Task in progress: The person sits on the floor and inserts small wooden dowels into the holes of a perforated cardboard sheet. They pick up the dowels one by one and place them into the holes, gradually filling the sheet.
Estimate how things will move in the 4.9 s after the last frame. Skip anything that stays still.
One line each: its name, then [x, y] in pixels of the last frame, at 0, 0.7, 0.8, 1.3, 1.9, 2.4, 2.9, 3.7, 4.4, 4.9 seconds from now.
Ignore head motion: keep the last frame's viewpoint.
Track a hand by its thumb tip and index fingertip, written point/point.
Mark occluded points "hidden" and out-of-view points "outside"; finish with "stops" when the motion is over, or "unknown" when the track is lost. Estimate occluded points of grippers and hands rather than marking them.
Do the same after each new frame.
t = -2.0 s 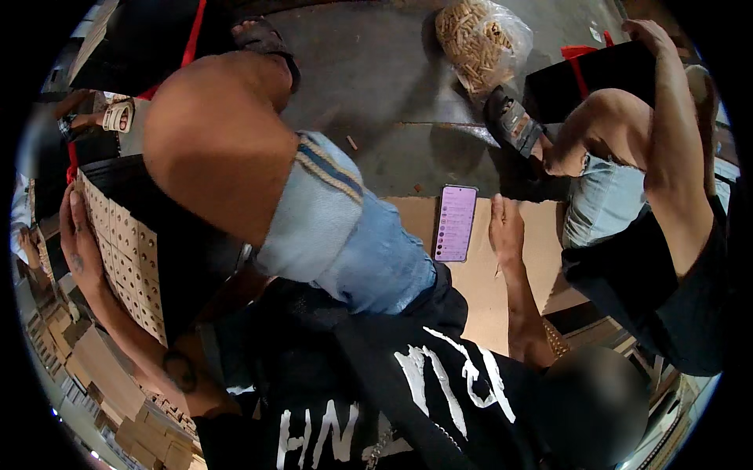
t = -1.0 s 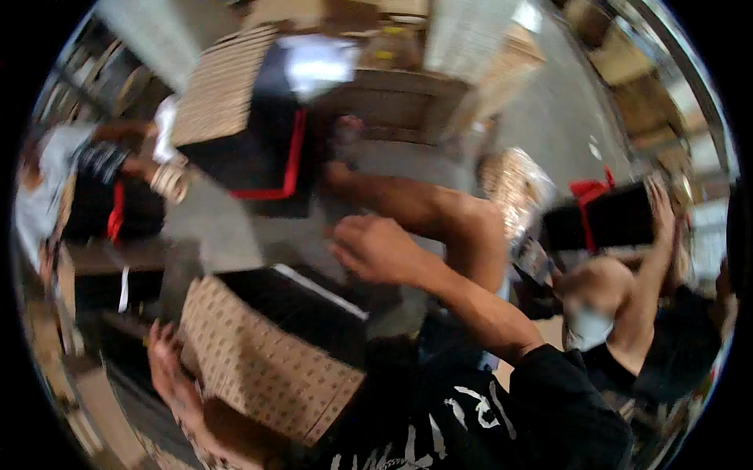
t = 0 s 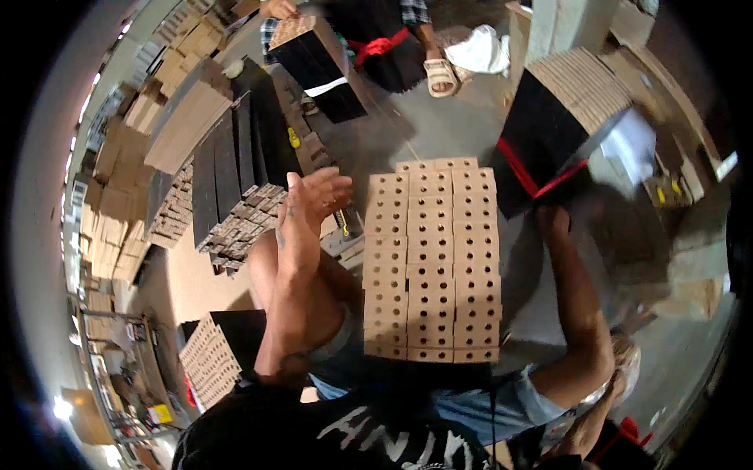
handful of wooden dowels: hidden hidden hidden [596, 410] [644, 366] [439, 234] [427, 257] [435, 256] stops
small wooden dowel: hidden hidden hidden hidden hidden hidden hidden hidden [487, 184] [424, 90]
small wooden dowel: hidden hidden hidden hidden hidden hidden hidden [486, 184] [522, 166] [496, 100]
left hand: [288, 177]/[334, 171] [305, 166]/[335, 161] [288, 158]/[323, 155] [295, 133]/[331, 132] [354, 156]/[423, 164] [393, 180]/[449, 179] [401, 189]/[447, 184] [411, 128]/[470, 142] [451, 110]/[474, 108] [408, 74]/[421, 84]
right hand: [576, 287]/[576, 265] [538, 295]/[542, 281] [543, 305]/[548, 288] [609, 414]/[609, 403] [652, 364]/[644, 339] [429, 242]/[436, 208] [434, 246]/[424, 214] [499, 163]/[478, 141] [549, 157]/[522, 128] [511, 77]/[495, 66]

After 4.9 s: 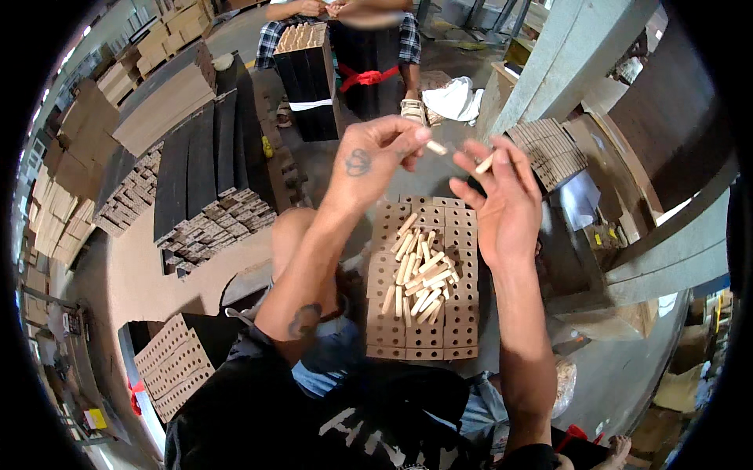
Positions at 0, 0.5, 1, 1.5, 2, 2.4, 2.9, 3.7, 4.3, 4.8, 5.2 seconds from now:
small wooden dowel: [434, 146] [412, 185] hidden hidden hidden [410, 197] stops
small wooden dowel: [485, 163] [430, 189] [429, 195] [428, 196] stops
small wooden dowel: [407, 223] [407, 223] [407, 223] [407, 223] [406, 221] [429, 207] [453, 192] [449, 202] stops
small wooden dowel: hidden hidden hidden hidden hidden hidden hidden hidden [433, 243] [467, 215] [467, 202]
left hand: [426, 131]/[428, 139] [405, 189]/[403, 186] [418, 197]/[416, 191] [417, 196]/[417, 190] [382, 171]/[400, 180] [375, 167]/[405, 183] [381, 165]/[407, 187] [386, 172]/[404, 191] [392, 179]/[407, 192] [378, 172]/[402, 188] [352, 176]/[376, 175]
right hand: [503, 151]/[489, 137] [433, 182]/[440, 173] [435, 193]/[440, 190] [453, 223]/[435, 195] [436, 218]/[411, 208] [443, 199]/[435, 183] [452, 197]/[455, 183] [471, 219]/[456, 195] [443, 244]/[434, 233] [481, 218]/[484, 212] [476, 195]/[480, 190]

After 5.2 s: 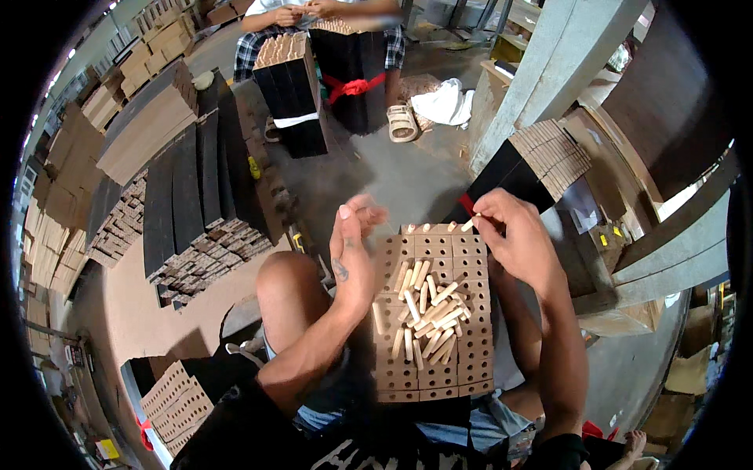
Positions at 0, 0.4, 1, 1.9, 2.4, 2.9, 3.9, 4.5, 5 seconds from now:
small wooden dowel: [469, 223] [456, 233] hidden hidden hidden [460, 229] stops
small wooden dowel: [378, 317] [378, 317] [382, 283] [388, 231] hidden hidden hidden hidden hidden
small wooden dowel: hidden hidden [412, 273] [414, 231] [408, 234] hidden hidden hidden hidden
left hand: [344, 209]/[369, 202] [342, 291]/[333, 289] [372, 258]/[367, 253] [394, 240]/[396, 223] [392, 251]/[399, 235] [387, 229]/[390, 231] [386, 224]/[397, 213] [380, 227]/[393, 219] [387, 226]/[402, 221]
right hand: [479, 218]/[483, 212] [463, 231]/[469, 228] [434, 277]/[421, 270] [417, 235]/[418, 219] [417, 248]/[418, 241] [480, 328]/[470, 303] [488, 259]/[489, 262] [492, 249]/[492, 251] [458, 286]/[447, 268]

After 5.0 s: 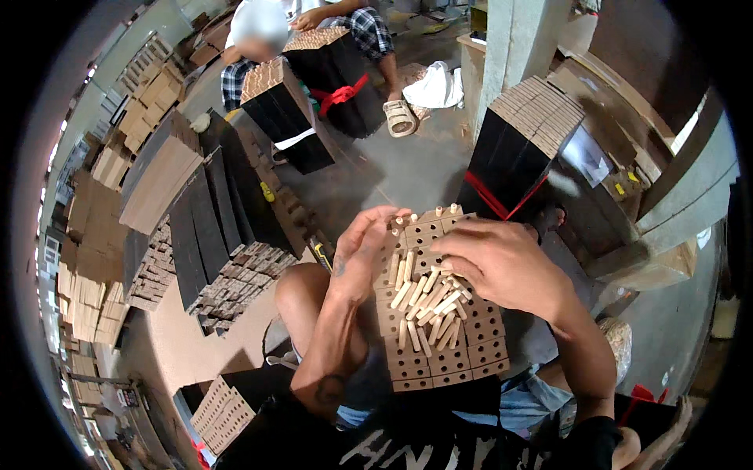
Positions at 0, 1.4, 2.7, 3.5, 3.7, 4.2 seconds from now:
small wooden dowel: [440, 269] [419, 225] hidden [422, 226] [422, 226] hidden
left hand: [381, 220]/[397, 213] [356, 208]/[387, 210] [379, 214]/[394, 207] [385, 218]/[398, 209] stops
right hand: [452, 264]/[438, 248] [450, 238]/[421, 215] [466, 247]/[443, 225] [442, 229]/[441, 222] [446, 238]/[436, 229] [423, 257]/[408, 249]

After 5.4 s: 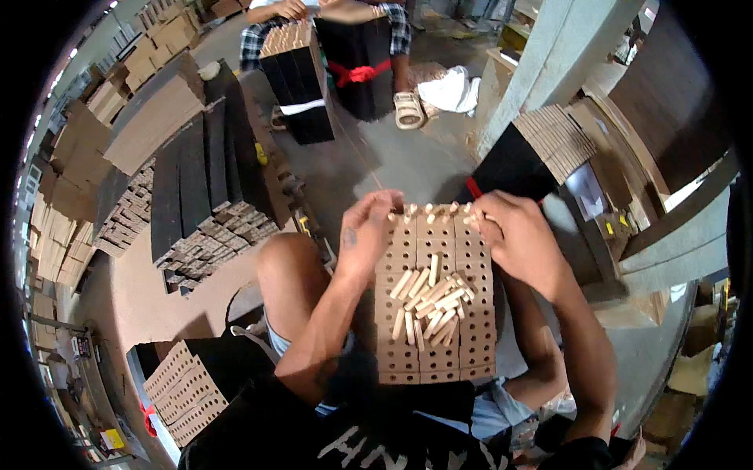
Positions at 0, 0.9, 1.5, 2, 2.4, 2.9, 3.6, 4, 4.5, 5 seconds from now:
small wooden dowel: [475, 216] [499, 217] [489, 209] [483, 216] [481, 220] [481, 220] hidden hidden hidden hidden
small wooden dowel: hidden hidden hidden hidden hidden [542, 241] [431, 224] hidden hidden hidden
left hand: [387, 196]/[401, 197] [457, 230]/[477, 212] [480, 207]/[486, 199] [480, 217]/[474, 216] [479, 224]/[473, 219] [447, 142]/[455, 144] [380, 209]/[383, 209] [386, 214]/[381, 206] [397, 218]/[395, 213] [392, 219]/[392, 213]
right hand: [482, 223]/[482, 213] [505, 210]/[499, 206] [498, 202]/[497, 195] [490, 219]/[489, 206] [509, 239]/[506, 207] [549, 242]/[536, 234] [428, 233]/[443, 234] [425, 238]/[434, 230] [425, 221]/[423, 215] [441, 250]/[418, 231]

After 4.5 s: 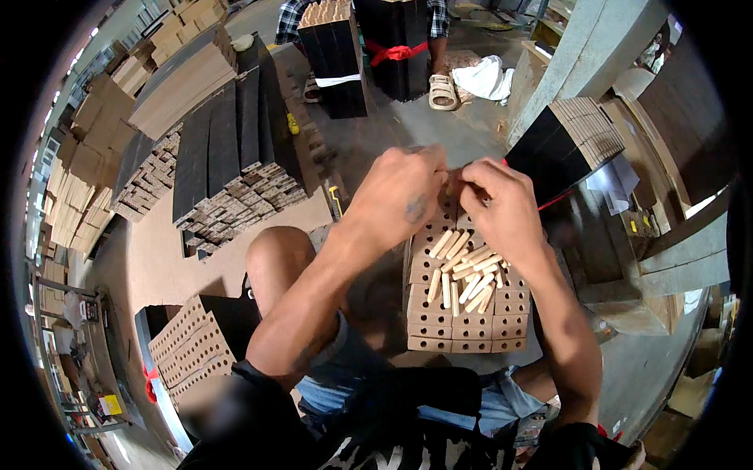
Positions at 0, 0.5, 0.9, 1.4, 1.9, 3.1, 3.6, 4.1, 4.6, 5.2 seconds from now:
small wooden dowel: hidden hidden hidden [493, 237] [476, 186] hidden hidden hidden hidden hidden
small wooden dowel: hidden hidden hidden hidden hidden hidden hidden [513, 174] [509, 185] [504, 197]
left hand: [438, 178]/[436, 173] [431, 179]/[432, 173] [434, 190]/[427, 185] [428, 182]/[419, 171] [423, 178]/[430, 179] [430, 180]/[435, 185] [421, 180]/[427, 180] stops
right hand: [464, 184]/[462, 178] [478, 215]/[456, 194] [517, 238]/[512, 223] [502, 248]/[496, 229] [481, 187]/[483, 179] [453, 256]/[436, 241] [436, 244]/[429, 226] [503, 176]/[501, 169] [491, 199]/[494, 197] [515, 193]/[519, 189]

